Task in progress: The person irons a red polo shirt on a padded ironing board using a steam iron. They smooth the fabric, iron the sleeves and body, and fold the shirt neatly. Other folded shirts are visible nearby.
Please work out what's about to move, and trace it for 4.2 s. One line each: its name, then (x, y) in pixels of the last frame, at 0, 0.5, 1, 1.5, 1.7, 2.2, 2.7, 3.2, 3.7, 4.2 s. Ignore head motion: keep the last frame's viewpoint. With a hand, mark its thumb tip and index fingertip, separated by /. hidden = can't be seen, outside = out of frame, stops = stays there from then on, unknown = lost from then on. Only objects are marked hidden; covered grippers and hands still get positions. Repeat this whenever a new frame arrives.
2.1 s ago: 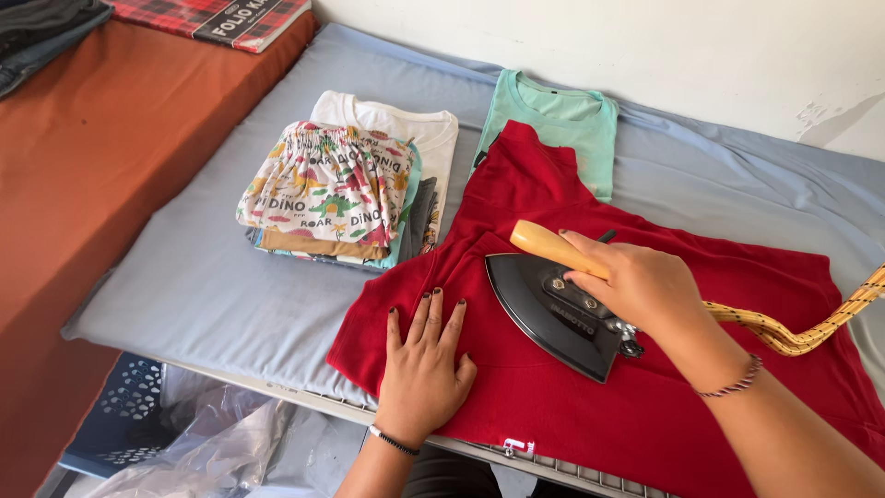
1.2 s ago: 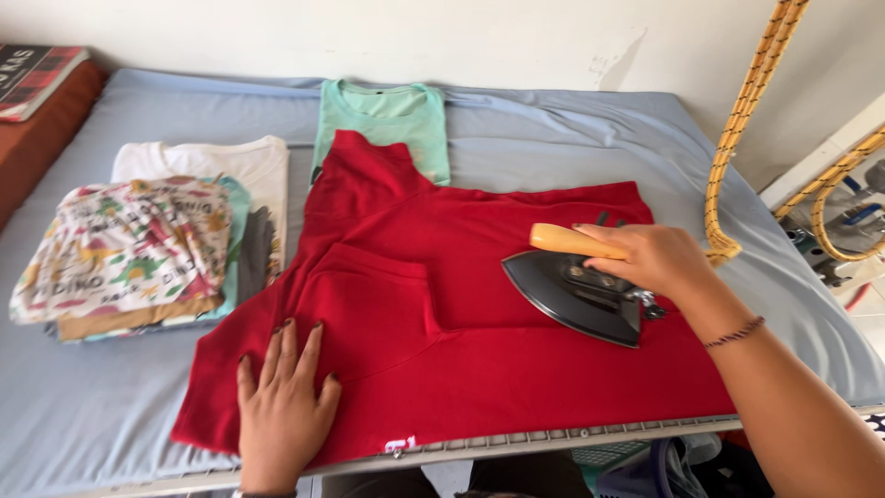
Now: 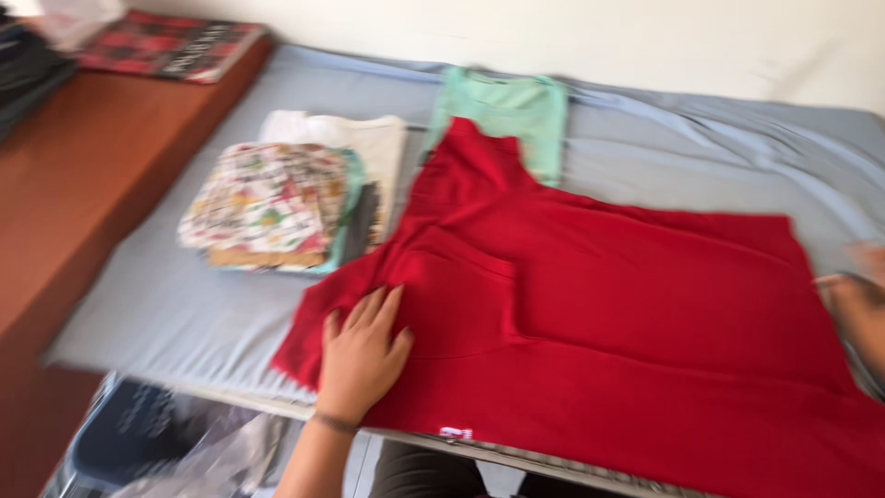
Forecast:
black steam iron with wooden handle: hidden hidden hidden hidden hidden (863, 313) (863, 313) outside (788, 348) (637, 359)
red polo shirt: (581, 321) (555, 314) (563, 303) (568, 302) (567, 302) (566, 307) (557, 299) stops
left hand: (406, 330)/(394, 284) (417, 238)/(404, 230) (420, 241)/(415, 224) (383, 263)/(396, 251) (361, 328)/(379, 317) (377, 348)/(389, 325) (396, 352)/(387, 304) (386, 352)/(377, 303) (416, 356)/(400, 305) (376, 341)/(374, 300)
right hand: (792, 292)/(803, 266) (484, 287)/(498, 261) (491, 280)/(504, 262) (495, 308)/(503, 296) (483, 360)/(483, 351) (460, 397)/(454, 357) (515, 432)/(499, 365) outside unknown

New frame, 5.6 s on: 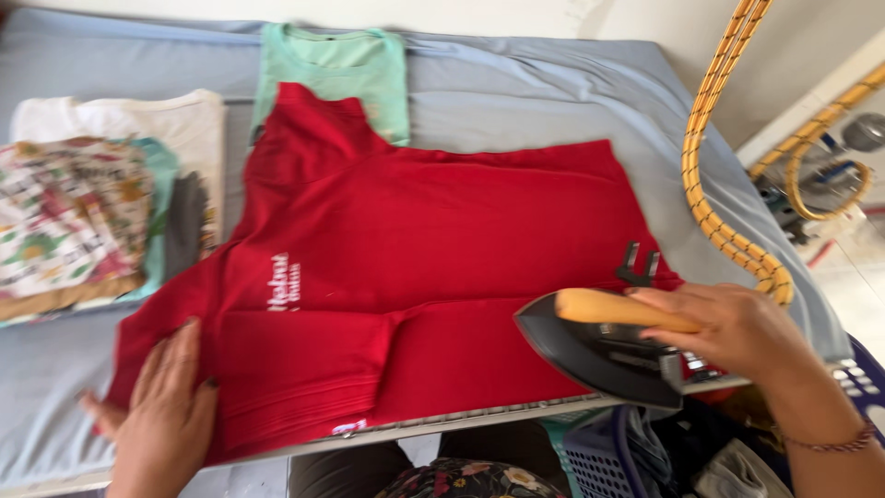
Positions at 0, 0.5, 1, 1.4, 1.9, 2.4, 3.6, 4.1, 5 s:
black steam iron with wooden handle: (608, 346) (619, 309) (511, 237) (419, 189) (522, 222) (629, 212) (749, 229) stops
red polo shirt: (422, 277) (422, 277) (422, 277) (422, 277) (422, 277) (422, 277) (445, 263) (444, 276) (444, 329)
left hand: (209, 385)/(189, 320) (384, 362)/(369, 298) (390, 363)/(373, 306) (395, 364)/(372, 309) (380, 357)/(359, 318) (362, 351)/(352, 319) (292, 155)/(250, 121) (250, 137)/(244, 139) (208, 270)/(225, 260)
right hand: (639, 340)/(630, 289) (647, 295)/(647, 254) (525, 223)/(523, 186) (434, 173)/(441, 145) (531, 214)/(531, 182) (648, 201)/(657, 171) (585, 169)/(570, 147) (608, 165)/(609, 155) (680, 270)/(667, 257)

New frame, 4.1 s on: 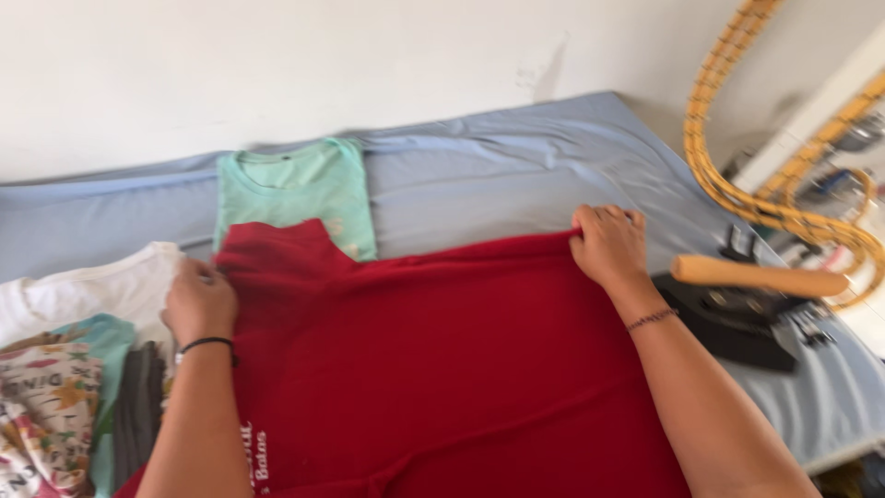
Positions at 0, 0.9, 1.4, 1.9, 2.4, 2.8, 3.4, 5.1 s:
red polo shirt: (429, 380) (428, 442) (441, 421) (438, 424) (445, 420) (437, 425) (454, 408) (455, 418)
left hand: (213, 270)/(207, 272) (171, 429)/(190, 413) (231, 397)/(223, 383) (207, 380)/(207, 372) (223, 381)/(204, 356) (219, 385)/(203, 355) (233, 475)/(195, 446) unknown
right hand: (582, 234)/(580, 225) (679, 352)/(662, 337) (687, 292)/(687, 262) (627, 289)/(648, 279) (648, 345)/(640, 327) (638, 320)/(638, 294) (480, 377)/(469, 332) (686, 291)/(679, 263)

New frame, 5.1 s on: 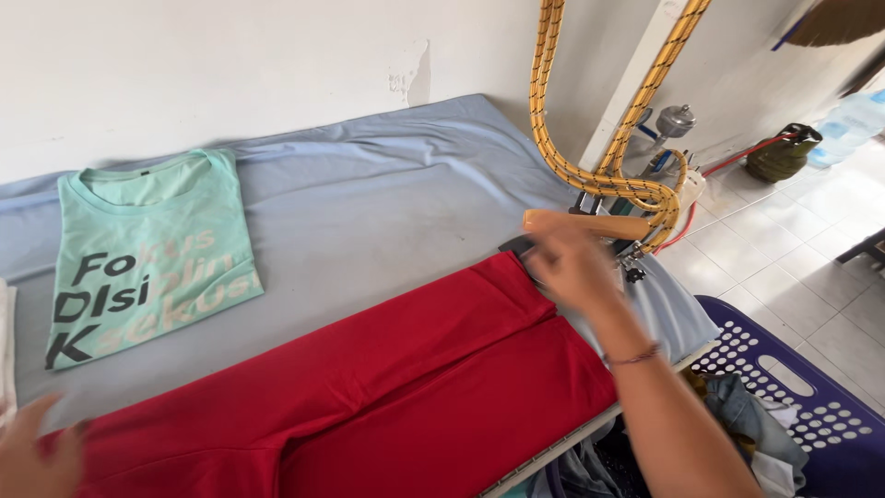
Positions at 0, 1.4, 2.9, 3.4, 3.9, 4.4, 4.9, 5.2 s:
black steam iron with wooden handle: (588, 242) (588, 242) (512, 318) (521, 310) (409, 355) (320, 379) (282, 383) (238, 415)
right hand: (534, 259)/(527, 235) (503, 252)/(518, 246) (537, 305)/(534, 257) (549, 295)/(549, 251) (436, 334)/(426, 289) (345, 348)/(332, 312) (310, 343)/(299, 303) (276, 366)/(259, 328)

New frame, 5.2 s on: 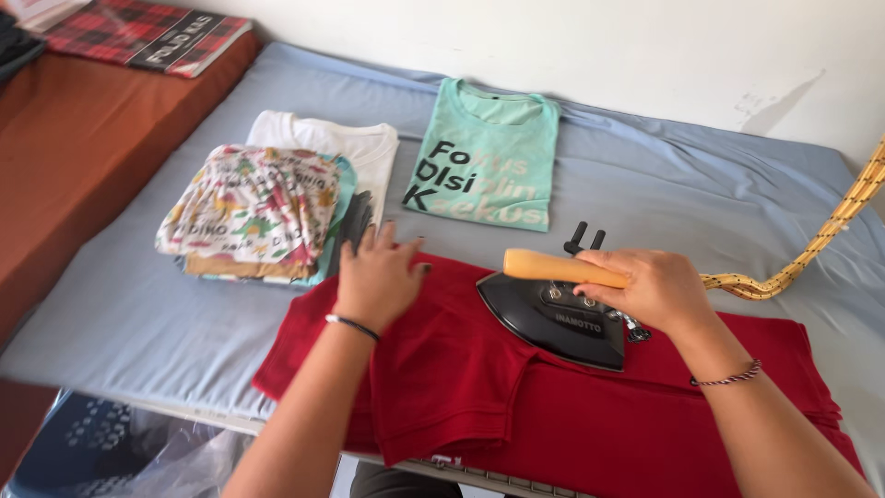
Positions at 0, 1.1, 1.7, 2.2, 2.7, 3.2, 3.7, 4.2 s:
black steam iron with wooden handle: (559, 310) (479, 273) (519, 308) (480, 280) (705, 326) (688, 315) (693, 318) (802, 350)
left hand: (428, 272)/(421, 239) (385, 255)/(392, 250) (394, 258)/(395, 250) (383, 261)/(387, 255) (372, 262)/(374, 259) (409, 304)/(411, 272) (379, 306)/(395, 292) (398, 304)/(401, 279)
right hand: (577, 292)/(580, 257) (497, 256)/(496, 220) (544, 287)/(543, 250) (494, 266)/(498, 231) (738, 322)/(746, 284) (712, 308)/(726, 277) (718, 309)/(729, 277) (845, 343)/(876, 319)

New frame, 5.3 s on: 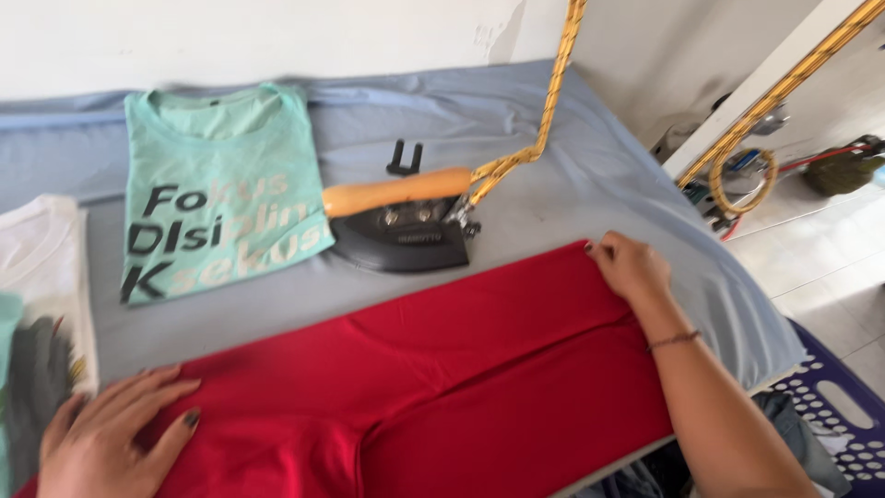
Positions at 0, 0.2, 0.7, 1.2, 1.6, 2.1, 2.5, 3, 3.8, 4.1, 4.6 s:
black steam iron with wooden handle: (401, 227) (401, 227) (401, 227) (401, 227) (401, 227) (401, 227) (401, 227) (401, 227) (409, 227) (381, 239) (268, 380)
left hand: (198, 419)/(189, 379) (186, 412)/(180, 381) (189, 405)/(192, 378) (173, 403)/(177, 390) (154, 403)/(158, 390) (148, 452)/(126, 406) (166, 439)/(146, 392) (227, 378)/(212, 335) (229, 390)/(185, 347) (183, 376)/(137, 339) (5, 425)/outside
right hand: (593, 244)/(605, 251) (579, 245)/(595, 244) outside (307, 313)/(293, 298) (300, 341)/(284, 289) (302, 341)/(288, 284) (290, 335)/(288, 319) (256, 427)/(233, 377) (416, 204)/(421, 173) (391, 208)/(406, 181) (263, 351)/(237, 310)

